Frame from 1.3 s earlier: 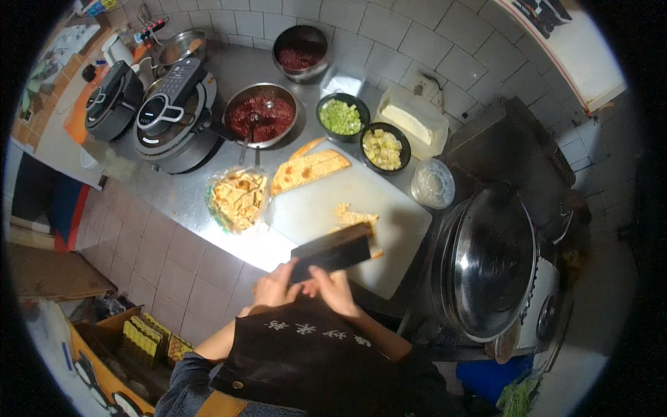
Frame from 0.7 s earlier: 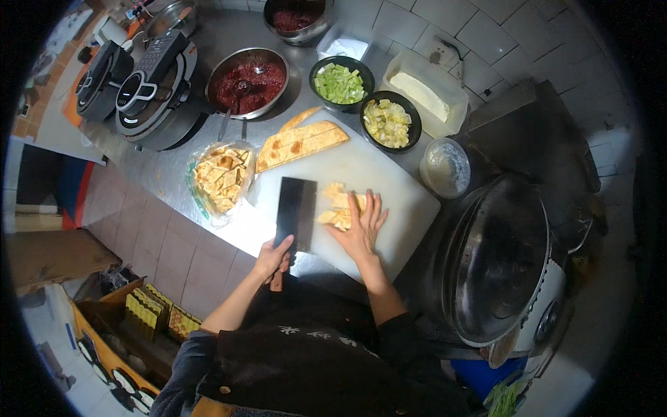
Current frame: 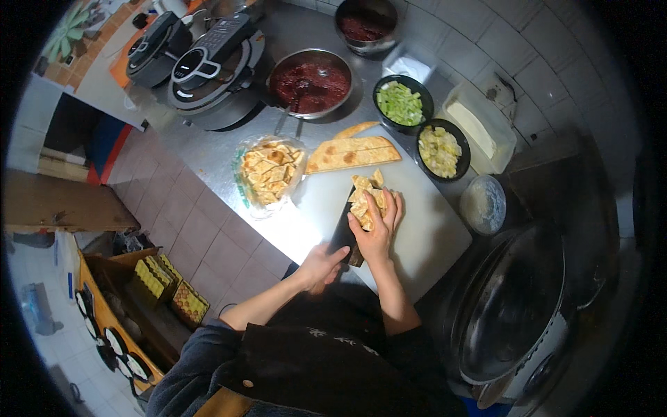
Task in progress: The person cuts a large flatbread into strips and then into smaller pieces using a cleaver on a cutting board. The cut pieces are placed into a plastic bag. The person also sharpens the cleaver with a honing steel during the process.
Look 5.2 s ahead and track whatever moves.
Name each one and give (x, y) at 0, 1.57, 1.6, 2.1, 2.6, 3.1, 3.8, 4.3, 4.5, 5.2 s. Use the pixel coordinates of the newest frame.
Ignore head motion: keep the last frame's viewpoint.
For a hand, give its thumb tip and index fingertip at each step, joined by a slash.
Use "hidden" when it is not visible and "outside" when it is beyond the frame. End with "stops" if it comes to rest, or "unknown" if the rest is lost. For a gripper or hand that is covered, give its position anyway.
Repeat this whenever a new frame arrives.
cleaver with wooden handle: (347, 229) (330, 227) (336, 226) (279, 212) (214, 197) (218, 180) (253, 207) (334, 207) stops
long flatbread strip: (354, 160) (354, 160) (354, 160) (354, 160) (354, 160) (354, 160) (354, 181) (373, 235) (376, 238) (373, 241)
tapered flatbread strip: (352, 146) (352, 146) (352, 146) (352, 146) (352, 146) (352, 146) (357, 167) (384, 223) (389, 229) (411, 209)
few small flatbread pieces: hidden (377, 230) (378, 230) (285, 188) hidden hidden hidden hidden hidden hidden
left hand: (347, 249)/(340, 256) (323, 254)/(320, 257) (328, 254)/(325, 257) (289, 248)/(283, 252) (215, 228)/(212, 233) (216, 211)/(213, 215) (247, 244)/(243, 249) (300, 237)/(300, 226) stops
right hand: (351, 216)/(364, 194) (385, 229)/(397, 213) (382, 227)/(395, 211) (275, 190)/(281, 179) (303, 140)/(305, 135) (328, 161)/(328, 141) (367, 193)/(371, 168) (379, 250)/(398, 227) (382, 237)/(396, 225) (382, 227)/(399, 208)

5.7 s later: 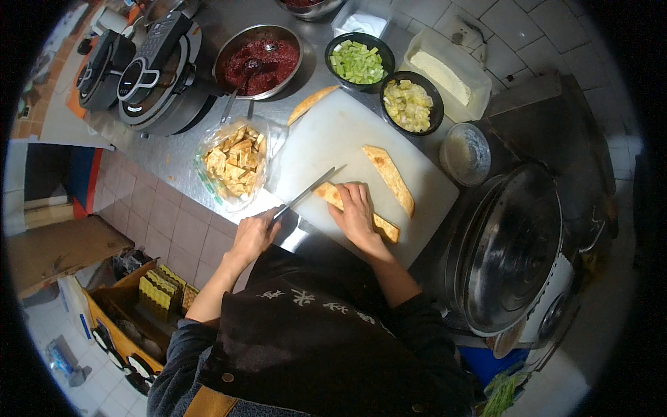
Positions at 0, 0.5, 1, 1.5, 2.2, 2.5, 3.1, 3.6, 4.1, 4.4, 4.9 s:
cleaver with wooden handle: (311, 189) (301, 180) (299, 175) (316, 183) (324, 161) (323, 151) (323, 201) (315, 206) (336, 187) (326, 199) (324, 214)
long flatbread strip: (356, 212) (355, 208) (354, 199) (356, 199) (356, 199) (357, 200) (360, 213) (360, 214) (361, 211) (371, 221) (365, 220)
left hand: (277, 226)/(277, 213) (276, 218)/(271, 216) (283, 214)/(279, 214) (304, 223)/(300, 220) (315, 199)/(308, 196) (311, 187)/(304, 189) (285, 239)/(284, 227) (263, 236)/(273, 220) (296, 207)/(290, 204) (277, 228)/(281, 218) (264, 244)/(283, 223)
right hand: (331, 206)/(338, 186) (333, 199)/(343, 178) (333, 188)/(344, 170) (335, 183)/(334, 175) (332, 187)/(331, 177) (333, 186)/(335, 173) (332, 209)/(340, 195) (336, 207)/(335, 201) (337, 204)/(334, 197) (341, 208)/(339, 201) (346, 212)/(345, 210)

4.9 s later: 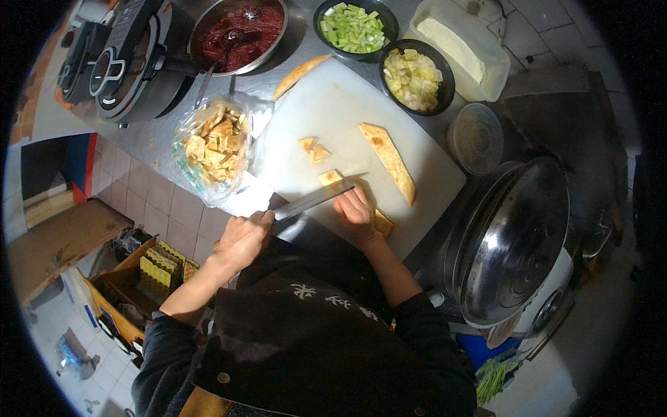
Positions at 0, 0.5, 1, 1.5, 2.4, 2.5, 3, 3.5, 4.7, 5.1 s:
cleaver with wooden handle: (315, 199) (334, 175) (324, 206) (345, 193) (337, 215) (353, 206) (318, 164) (323, 162) (357, 151) (361, 146)
tapered flatbread strip: (390, 161) (390, 161) (390, 161) (390, 161) (390, 161) (390, 161) (390, 161) (383, 178) (384, 163) (384, 162)
row of diamond-cut flatbread pieces: (315, 150) (315, 150) (315, 150) (315, 150) (315, 150) (315, 150) (302, 143) stops
left hand: (250, 232)/(270, 209) (290, 204)/(290, 193) (260, 238)/(277, 219) (291, 219)/(300, 204) (281, 243)/(286, 236) (298, 235)/(305, 222) (281, 201)/(277, 195) (298, 199)/(288, 200) (334, 192)/(325, 191) (338, 192)/(328, 190)
right hand: (340, 197)/(338, 194) (337, 196)/(336, 190) (346, 206)/(347, 205) (345, 204)/(345, 200) (354, 214)/(355, 209) (354, 215)/(353, 209) (363, 199)/(363, 191) (375, 180)/(384, 162) (372, 161)/(387, 148) (371, 163)/(386, 150)

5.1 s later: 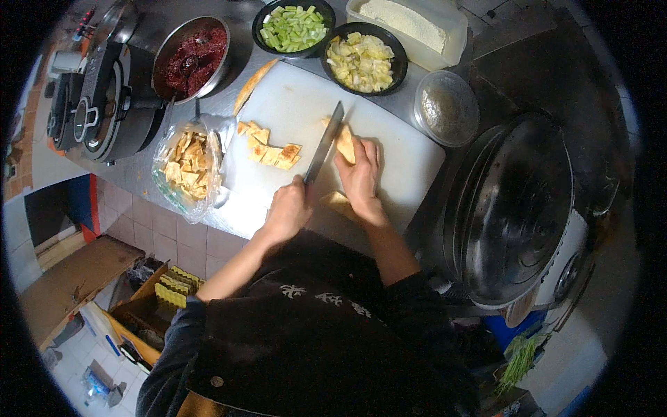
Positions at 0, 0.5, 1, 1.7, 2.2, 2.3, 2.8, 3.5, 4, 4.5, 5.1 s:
cleaver with wooden handle: (325, 141) (329, 134) (319, 141) (321, 143) (320, 144) (323, 141) (327, 124) (327, 167) (327, 182) (347, 152) (332, 172)
tapered flatbread strip: (351, 152) (352, 151) (349, 151) (349, 152) (349, 152) (349, 152) (347, 152) (364, 178) (366, 179) (367, 177) (362, 188)
left hand: (309, 190)/(301, 190) (311, 182)/(303, 182) (305, 189)/(298, 190) (305, 191)/(296, 189) (304, 190)/(294, 191) (306, 187)/(296, 189) (310, 169)/(302, 170) (285, 208)/(283, 200) (267, 223)/(277, 204) (307, 180)/(303, 177) (295, 200)/(285, 201)
right hand: (341, 155)/(353, 139) (342, 155)/(354, 138) (340, 156)/(350, 136) (340, 157)/(350, 137) (340, 157)/(350, 136) (340, 157)/(349, 137) (337, 158)/(348, 138) (348, 180)/(353, 155) (347, 178)/(345, 170) (345, 178)/(345, 170) (360, 195)/(364, 175)

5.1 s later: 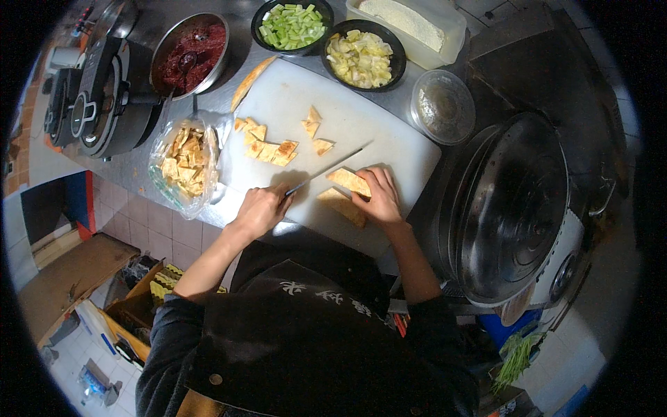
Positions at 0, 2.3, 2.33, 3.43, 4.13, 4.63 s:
cleaver with wooden handle: (328, 169) (330, 182) (333, 179) (298, 154) (316, 169) (332, 157)
tapered flatbread strip: (359, 186) (361, 178) (361, 178) (338, 159) (345, 165) (354, 171)
left hand: (291, 197)/(281, 198) (271, 213)/(283, 195) (277, 210)/(288, 193) (265, 190)/(263, 185) (260, 209)/(275, 188) (287, 190)/(284, 182)
right hand: (356, 192)/(360, 173) (352, 180)/(351, 177) (352, 181)/(351, 177) (332, 168)/(335, 142) (337, 171)/(333, 163) (342, 175)/(338, 165)

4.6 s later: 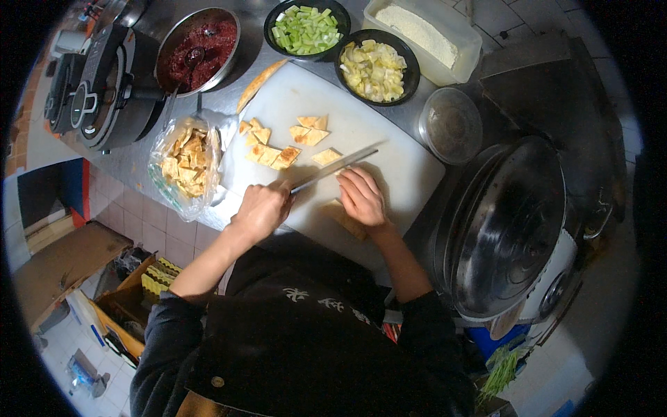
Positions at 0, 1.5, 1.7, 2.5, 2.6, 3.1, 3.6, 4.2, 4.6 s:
cleaver with wooden handle: (336, 168) (342, 173) (342, 174) (365, 176) (365, 171) (310, 180) (312, 202) (309, 203) (312, 221)
left hand: (289, 199)/(286, 190) (302, 195)/(294, 191) (300, 196)/(294, 189) (309, 206)/(310, 201) (321, 197)/(314, 196) (278, 213)/(270, 214) (270, 227)/(262, 224) (268, 226)/(261, 222) (253, 247)/(265, 232)
right hand: (345, 187)/(341, 177) (356, 188)/(362, 177) (356, 187)/(364, 177) (359, 191)/(360, 188) (361, 190)/(362, 187) (358, 211)/(368, 195) (340, 222)/(348, 207) (337, 224)/(343, 205) (335, 225)/(333, 217)

